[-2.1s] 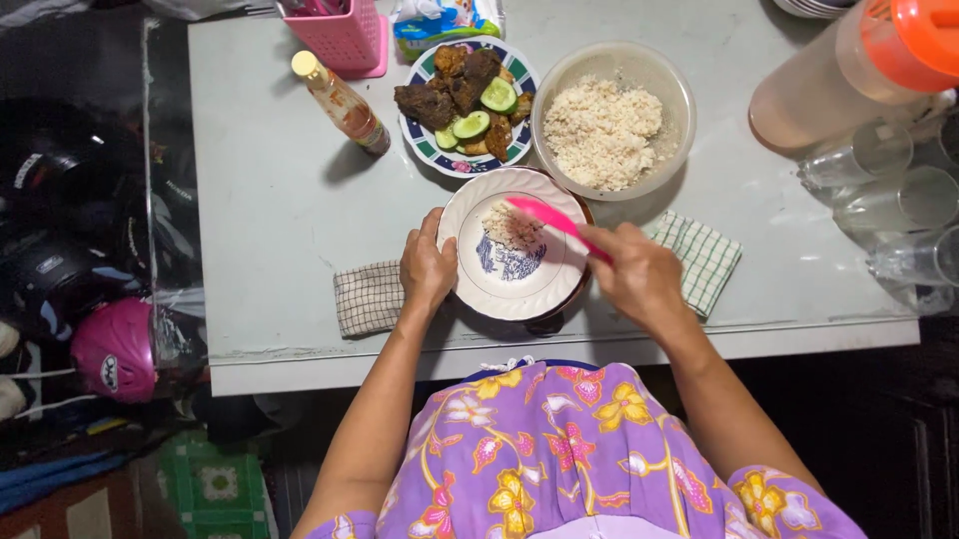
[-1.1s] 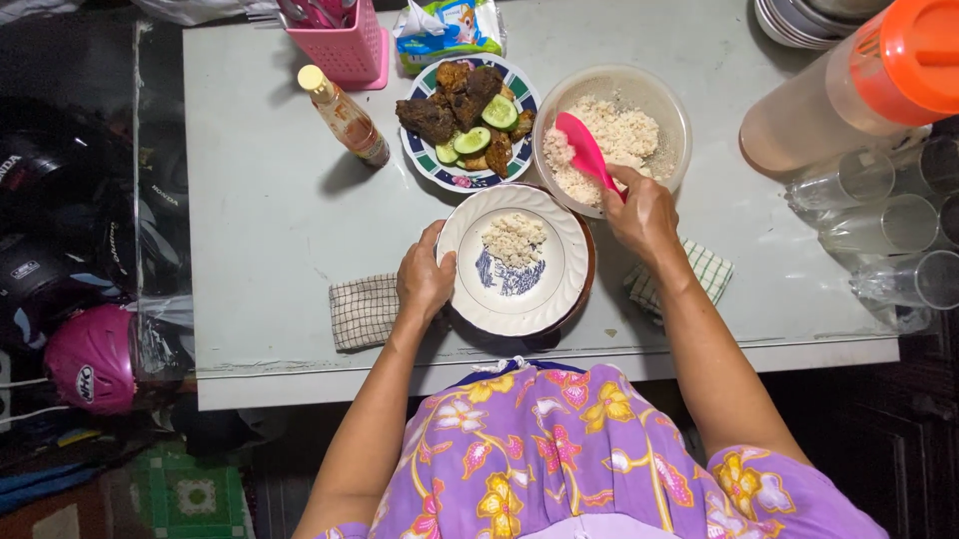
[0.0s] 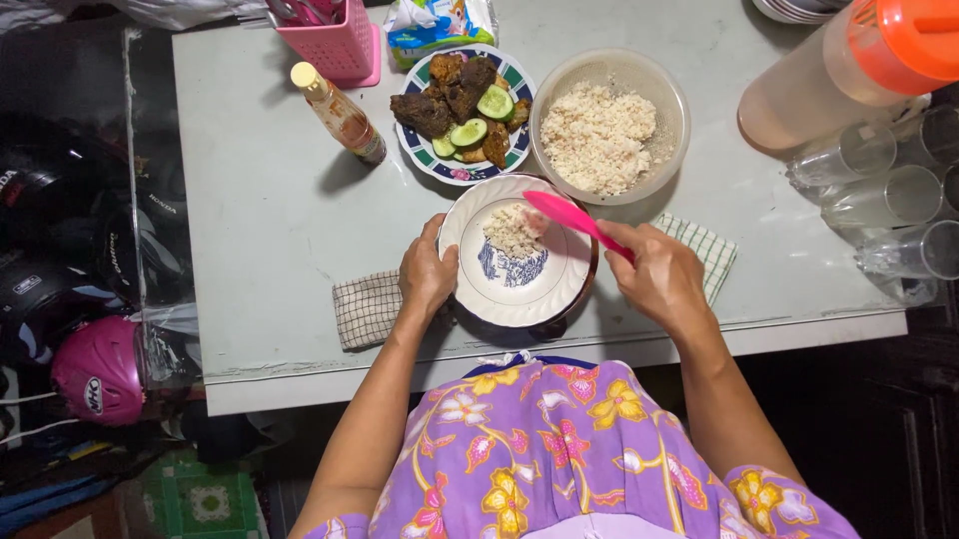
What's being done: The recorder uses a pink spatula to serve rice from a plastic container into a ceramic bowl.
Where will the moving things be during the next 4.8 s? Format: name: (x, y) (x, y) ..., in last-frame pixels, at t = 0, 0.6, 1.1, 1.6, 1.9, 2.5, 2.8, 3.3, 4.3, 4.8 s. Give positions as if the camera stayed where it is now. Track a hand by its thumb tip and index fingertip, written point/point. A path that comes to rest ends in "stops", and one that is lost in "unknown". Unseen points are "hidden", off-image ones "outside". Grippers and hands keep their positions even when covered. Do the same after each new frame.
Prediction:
pink plastic rice spatula: (572, 219) (559, 228) (562, 240) (612, 152) (591, 123) (626, 141) (599, 159) (603, 168) (546, 234) (532, 242)
right hand: (609, 254)/(600, 226) (598, 270)/(585, 244) (599, 275)/(588, 251) (645, 192)/(647, 162) (606, 156)/(614, 132) (656, 170)/(653, 147) (627, 185)/(630, 163) (641, 199)/(630, 186) (591, 262)/(576, 236) (573, 268)/(559, 244)

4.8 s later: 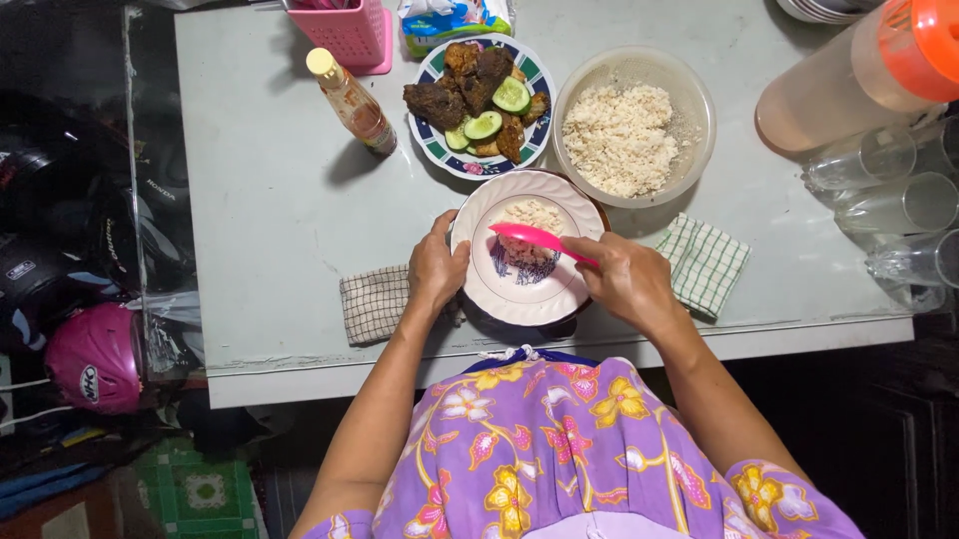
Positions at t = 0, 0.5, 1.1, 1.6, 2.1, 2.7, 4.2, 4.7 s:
pink plastic rice spatula: (541, 240) (563, 244) (563, 264) (632, 152) (598, 153) (614, 162) (544, 221) (539, 210)
left hand: (466, 243)/(453, 210) (467, 243)/(457, 208) (464, 243)/(453, 208) (464, 244)/(449, 209) (461, 244)/(447, 210) (461, 244)/(447, 211) (458, 240)/(445, 208) (447, 240)/(430, 210)
right hand: (582, 267)/(568, 242) (605, 272)/(587, 250) (612, 279)/(591, 261) (668, 192)/(668, 165) (624, 184)/(624, 162) (649, 203)/(640, 187) (584, 250)/(572, 231) (579, 244)/(564, 221)

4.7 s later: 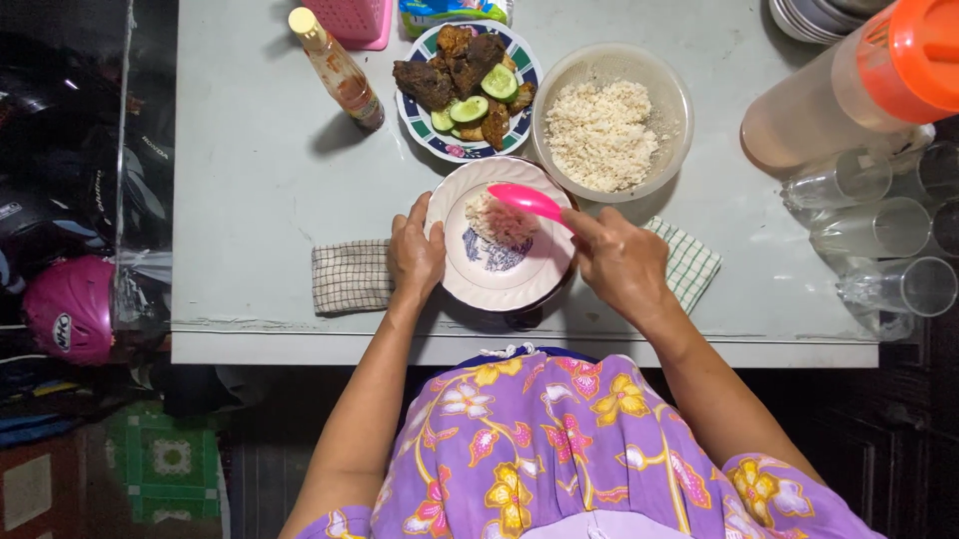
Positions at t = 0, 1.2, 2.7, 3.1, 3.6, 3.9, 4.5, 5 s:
pink plastic rice spatula: (536, 204) (581, 158) (537, 206) (521, 225) (526, 233) (542, 208) (532, 189) (510, 198)
left hand: (438, 225)/(424, 193) (547, 231)/(546, 173) (431, 227)/(412, 200) stops
right hand: (573, 242)/(561, 217) (608, 183)/(608, 165) (576, 238)/(564, 215) (564, 254)/(551, 232) (568, 261)/(554, 239) (574, 244)/(565, 218) (566, 234)/(557, 205) (566, 227)/(536, 201)

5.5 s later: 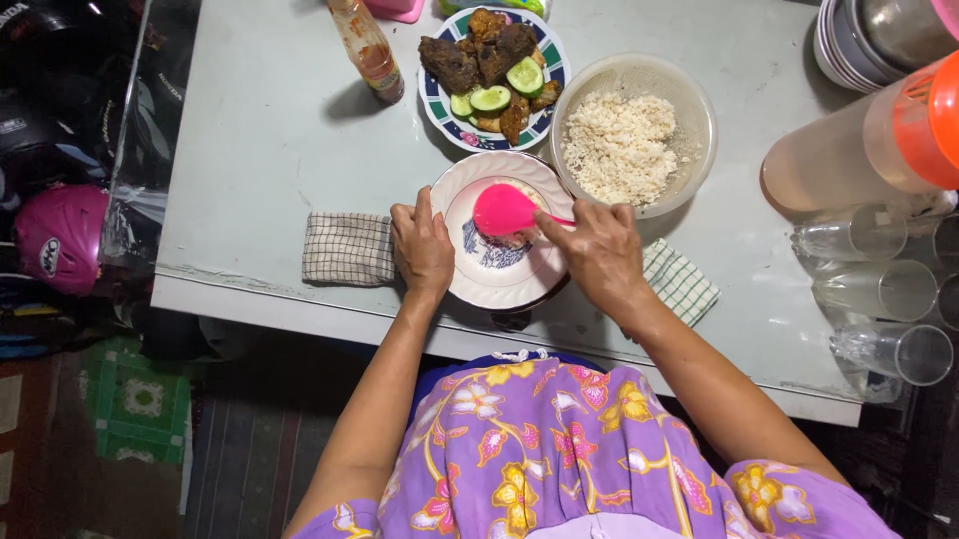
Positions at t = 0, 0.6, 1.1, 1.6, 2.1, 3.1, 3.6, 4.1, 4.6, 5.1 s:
pink plastic rice spatula: (515, 211) (564, 213) (543, 213) (530, 211) (546, 200) (545, 243) (538, 240) (515, 237) (507, 216) (518, 209)
right hand: (562, 233)/(535, 213) (610, 251)/(594, 222) (585, 253)/(570, 221) (571, 250)/(558, 221) (586, 244)/(576, 213) (591, 271)/(575, 248) (579, 271)/(561, 248) (551, 280)/(539, 250) (547, 265)/(534, 231) (574, 230)/(543, 207)

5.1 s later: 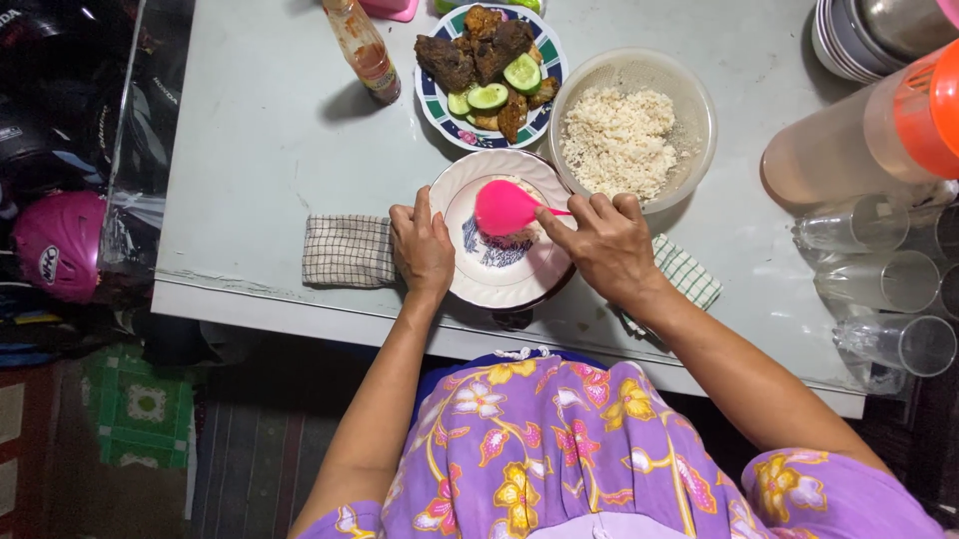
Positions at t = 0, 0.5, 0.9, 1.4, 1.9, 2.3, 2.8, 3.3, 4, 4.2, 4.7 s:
pink plastic rice spatula: (515, 208) (532, 197) (555, 204) (570, 212) (572, 215) (621, 115) (599, 156) (606, 175) (539, 210) (543, 205) (548, 201)
right hand: (572, 229)/(540, 206) (583, 233)/(561, 208) (588, 255)/(582, 218) (596, 266)/(594, 230) (624, 259)/(606, 225) (638, 165)/(645, 132) (622, 191)/(623, 175) (653, 219)/(639, 199) (580, 253)/(570, 225) (585, 248)/(575, 220) (589, 248)/(575, 215)

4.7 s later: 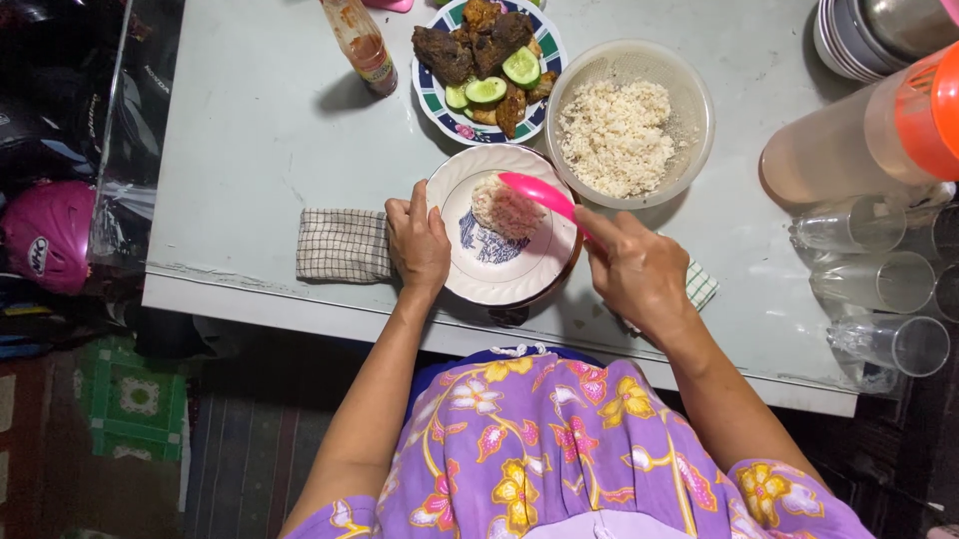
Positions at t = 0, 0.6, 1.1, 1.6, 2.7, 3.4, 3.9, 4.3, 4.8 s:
pink plastic rice spatula: (547, 198) (525, 210) (544, 197) (555, 188) (547, 186) (540, 208) (573, 179) (615, 137) (604, 170)
right hand: (587, 246)/(574, 213) (569, 256)/(555, 225) (580, 240)/(571, 210) (592, 233)/(582, 202) (580, 234)/(572, 200) (577, 254)/(567, 223) (613, 226)/(604, 193) (640, 178)/(641, 148) (628, 202)/(635, 184)

